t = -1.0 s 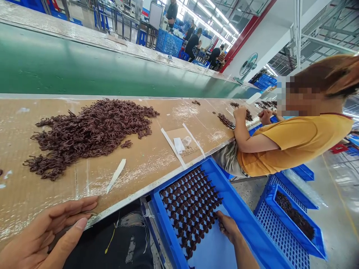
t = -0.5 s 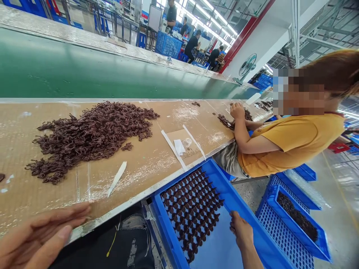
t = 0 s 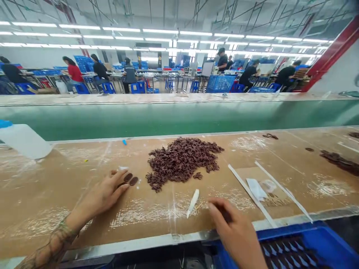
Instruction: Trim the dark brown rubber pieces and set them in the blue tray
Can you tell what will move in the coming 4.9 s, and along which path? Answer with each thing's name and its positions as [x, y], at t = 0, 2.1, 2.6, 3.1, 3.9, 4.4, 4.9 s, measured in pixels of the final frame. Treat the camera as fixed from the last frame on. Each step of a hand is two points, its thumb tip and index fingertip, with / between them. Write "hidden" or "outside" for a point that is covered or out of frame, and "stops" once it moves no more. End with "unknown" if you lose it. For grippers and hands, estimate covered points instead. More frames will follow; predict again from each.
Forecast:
dark brown rubber piece: hidden [286, 190] [276, 187] [276, 186] stops
right hand: [210, 203]/[207, 205] [286, 176]/[290, 189] [272, 181]/[289, 192] [272, 178]/[288, 192] [271, 180]/[287, 192] [270, 182]/[283, 190] [270, 180]/[283, 190]

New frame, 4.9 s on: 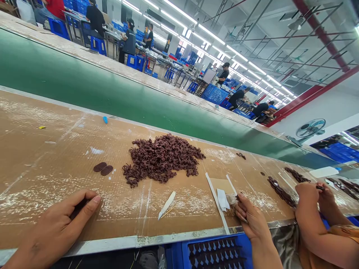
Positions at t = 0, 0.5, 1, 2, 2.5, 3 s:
dark brown rubber piece: [237, 198] [237, 198] [251, 205] [235, 210] [243, 215] [239, 230]
right hand: [237, 193]/[242, 203] [237, 194]/[244, 204] [250, 204]/[257, 219] [235, 208]/[240, 219] [241, 215]/[247, 229] [241, 229]/[242, 243]

